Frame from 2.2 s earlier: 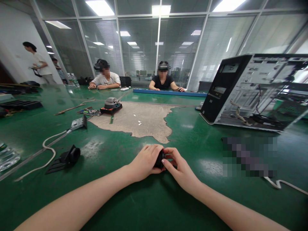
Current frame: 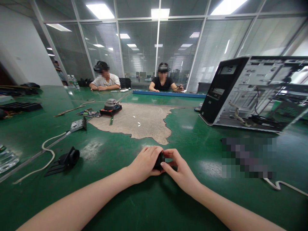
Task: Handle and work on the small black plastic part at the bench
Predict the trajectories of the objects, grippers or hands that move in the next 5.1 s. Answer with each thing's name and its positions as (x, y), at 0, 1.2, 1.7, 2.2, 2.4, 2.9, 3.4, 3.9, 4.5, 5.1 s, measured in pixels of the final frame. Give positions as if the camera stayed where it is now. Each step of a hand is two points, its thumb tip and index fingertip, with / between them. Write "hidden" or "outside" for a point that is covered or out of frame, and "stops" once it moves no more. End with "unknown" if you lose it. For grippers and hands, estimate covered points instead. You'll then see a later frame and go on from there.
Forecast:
small black plastic ring: (163, 158) (163, 158) (163, 158) (163, 159) (163, 160) (163, 160) (163, 160) (163, 159) (171, 155) (164, 159)
right hand: (163, 163)/(162, 154) (163, 163)/(161, 155) (163, 163)/(161, 155) (163, 162)/(162, 155) (164, 165)/(163, 159) (164, 163)/(163, 159) (163, 165)/(163, 158) (163, 164)/(162, 157) (170, 158)/(172, 156) (162, 165)/(162, 158)

